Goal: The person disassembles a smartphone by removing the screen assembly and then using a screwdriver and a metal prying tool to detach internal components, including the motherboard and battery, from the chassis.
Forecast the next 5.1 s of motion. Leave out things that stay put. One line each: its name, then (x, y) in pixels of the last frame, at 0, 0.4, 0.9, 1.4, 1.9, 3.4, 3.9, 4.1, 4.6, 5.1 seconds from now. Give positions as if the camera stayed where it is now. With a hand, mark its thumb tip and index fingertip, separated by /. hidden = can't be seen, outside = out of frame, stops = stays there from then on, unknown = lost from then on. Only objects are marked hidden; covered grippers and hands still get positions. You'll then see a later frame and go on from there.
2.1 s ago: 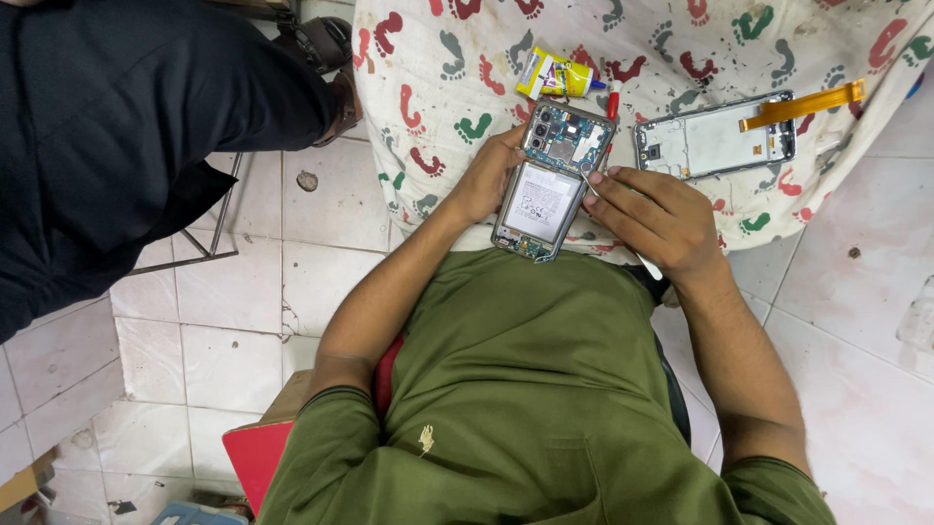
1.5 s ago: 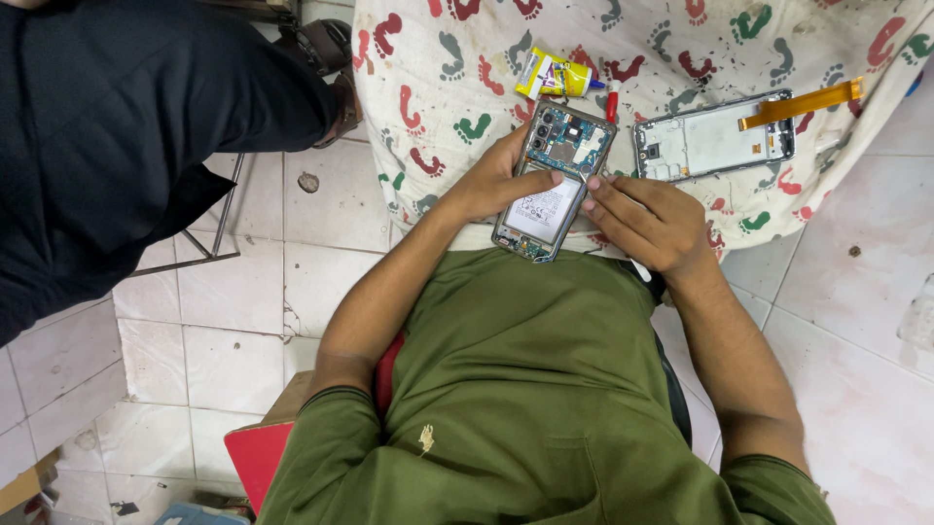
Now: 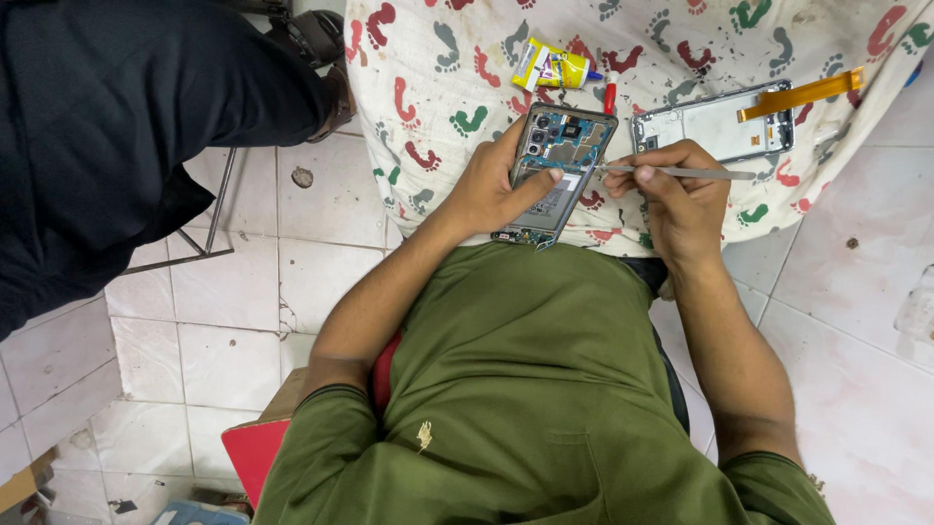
opened smartphone chassis with motherboard and battery: (555, 175) (558, 178) (553, 169) (533, 157) (557, 187) (572, 160) (571, 163) (576, 165) (571, 164) (556, 179)
flat metal prying tool: (674, 172) (668, 177) (649, 182) (629, 216) (726, 169) (659, 137) (605, 176) (604, 171) (626, 193) (851, 258)
left hand: (556, 173)/(559, 127) (558, 177)/(561, 128) (552, 163)/(553, 116) (536, 148)/(535, 100) (563, 175)/(565, 131) (577, 142)/(582, 98) (578, 149)/(575, 106) (582, 152)/(578, 109) (577, 155)/(578, 104) (553, 193)/(543, 168)
right hand: (639, 161)/(638, 155) (634, 165)/(634, 160) (618, 181)/(617, 179) (593, 224)/(587, 217) (687, 171)/(653, 180) (604, 147)/(645, 86) (598, 175)/(609, 113) (599, 185)/(616, 117) (617, 172)/(625, 139) (748, 240)/(706, 225)

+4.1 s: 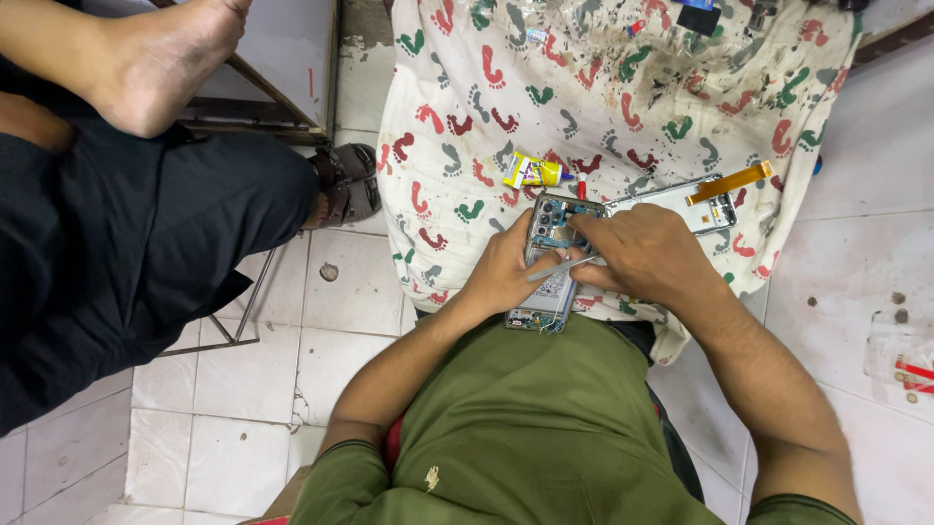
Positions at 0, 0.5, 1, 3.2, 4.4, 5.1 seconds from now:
opened smartphone chassis with motherboard and battery: (556, 262) (551, 261) (539, 271) (493, 232) (502, 236) (503, 241)
flat metal prying tool: (572, 262) (587, 278) (725, 309) (576, 272) stops
metal scalpel: hidden hidden hidden hidden (623, 267) (576, 200)
left hand: (559, 253)/(553, 222) (555, 254)/(552, 219) (538, 282)/(528, 263) (493, 234)/(492, 220) (495, 238)/(497, 222) (489, 241)/(498, 228)
right hand: (574, 275)/(579, 227) (584, 264)/(586, 241) (672, 302)/(649, 297) (651, 35)/(668, 7) (546, 246)/(565, 240) (551, 224)/(551, 221)

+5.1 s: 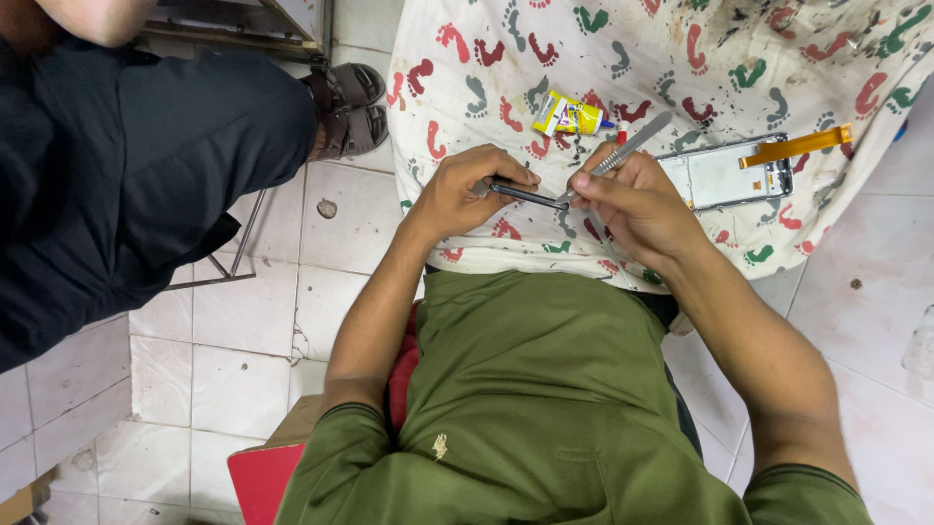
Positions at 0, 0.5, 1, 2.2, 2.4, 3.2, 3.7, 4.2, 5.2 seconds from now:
opened smartphone chassis with motherboard and battery: (525, 195) (527, 187) (529, 176) (516, 218) (514, 216) (516, 206) (519, 199) (543, 196) (544, 202)
metal scalpel: (619, 155) (695, 65) hidden hidden hidden hidden hidden hidden hidden
small black SIM tray: hidden hidden hidden hidden hidden (592, 183) (600, 153) hidden hidden
left hand: (509, 194)/(522, 181) (522, 192)/(524, 175) (523, 181)/(526, 165) (541, 227)/(551, 206) (539, 226)/(547, 205) (542, 214)/(556, 187) (545, 202)/(557, 169) (544, 197)/(557, 147) (547, 205)/(553, 161)
right hand: (586, 182)/(586, 177) (655, 71)/(645, 86) outside (579, 220)/(594, 201) (583, 216)/(590, 200) (609, 189)/(569, 172) (613, 151)/(600, 131) (571, 195)/(575, 160) (564, 197)/(577, 169)

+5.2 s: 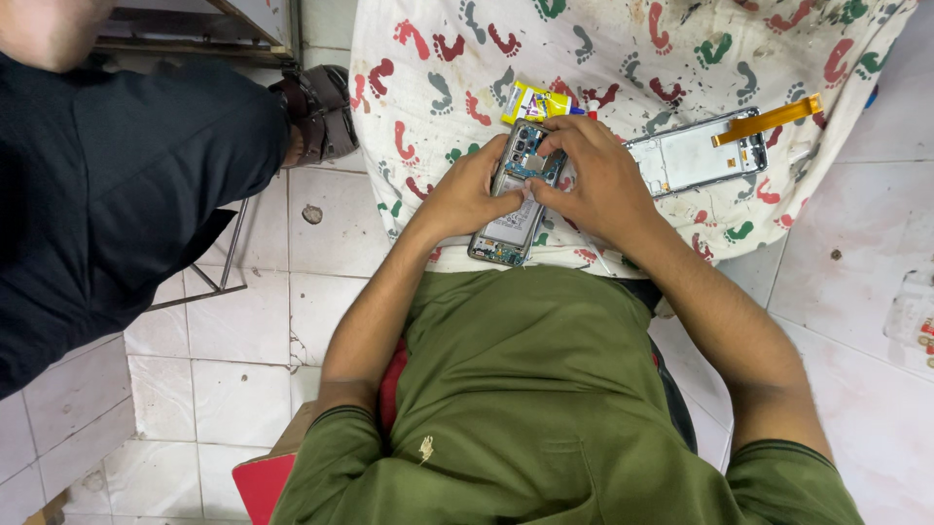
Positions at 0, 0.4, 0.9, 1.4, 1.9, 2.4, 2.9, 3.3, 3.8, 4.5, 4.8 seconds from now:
left hand: (521, 197)/(525, 151) (520, 197)/(524, 153) (523, 199)/(525, 151) (523, 199)/(528, 146) (524, 201)/(527, 148) (525, 203)/(530, 144) (523, 188)/(530, 149) (517, 176)/(528, 136) (509, 180)/(526, 133) stops

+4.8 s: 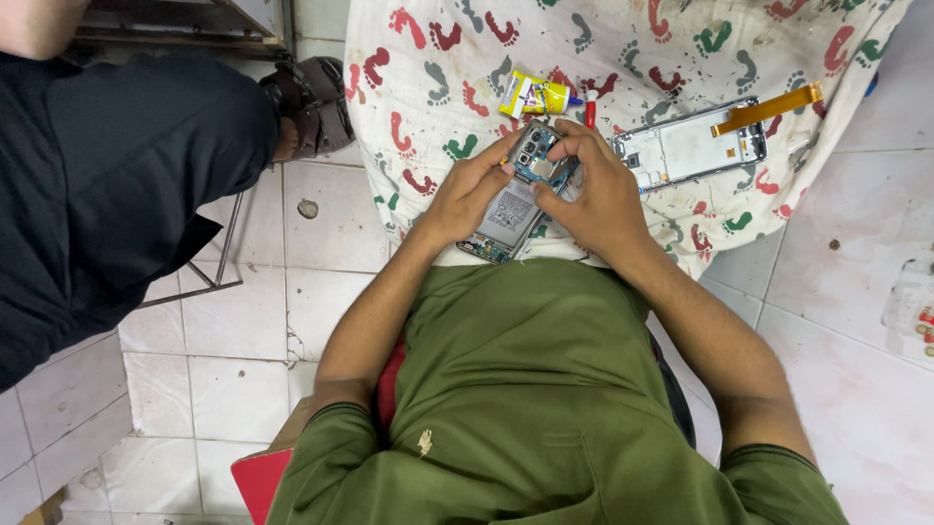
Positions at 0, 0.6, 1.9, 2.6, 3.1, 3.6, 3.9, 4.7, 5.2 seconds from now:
opened smartphone chassis with motherboard and battery: (517, 194) (525, 189) (521, 205) (512, 243) (527, 277) (532, 274) (532, 274) (533, 280) (529, 283)
metal scalpel: hidden hidden hidden (697, 300) (727, 338) (710, 311) (696, 328) (733, 260) (716, 322)
left hand: (507, 170)/(524, 129) (518, 170)/(526, 114) (506, 199)/(536, 141) (511, 234)/(550, 182) (523, 272)/(574, 226) (525, 269)/(575, 223) (525, 268)/(577, 222) (522, 273)/(577, 229) (519, 274)/(580, 235)

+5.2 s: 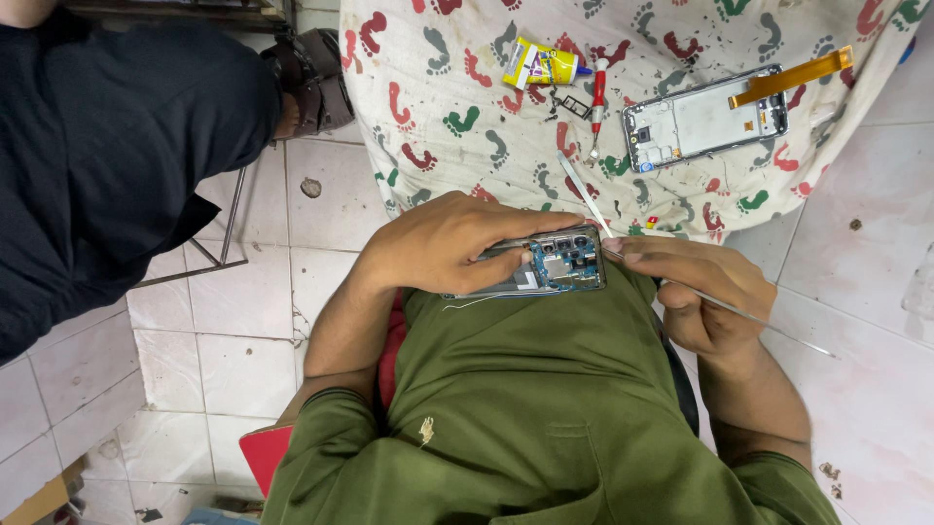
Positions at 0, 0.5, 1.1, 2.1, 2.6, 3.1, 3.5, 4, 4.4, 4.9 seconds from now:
opened smartphone chassis with motherboard and battery: (525, 264) (513, 267) (510, 276) (516, 280) (516, 281) (515, 280) (513, 280) (521, 283) (523, 285) (513, 273)
metal scalpel: (722, 305) (706, 291) (693, 314) (705, 228) (700, 219) (704, 233) (671, 338) (696, 262) (699, 242) (737, 278)
left hand: (515, 255)/(580, 213) (517, 259)/(574, 216) (509, 267)/(573, 234) (512, 270)/(574, 246) (513, 273)/(572, 248) (513, 271)/(569, 245) (520, 271)/(576, 241) (515, 279)/(575, 257) (517, 282)/(576, 257) (510, 268)/(566, 237)
right hand: (663, 287)/(640, 253) (638, 280)/(623, 252) (617, 292)/(609, 265) (666, 236)/(627, 246) (666, 228)/(626, 243) (664, 241)/(625, 244) (601, 327)/(596, 284) (631, 268)/(616, 267) (635, 256)/(610, 266) (659, 266)/(636, 252)

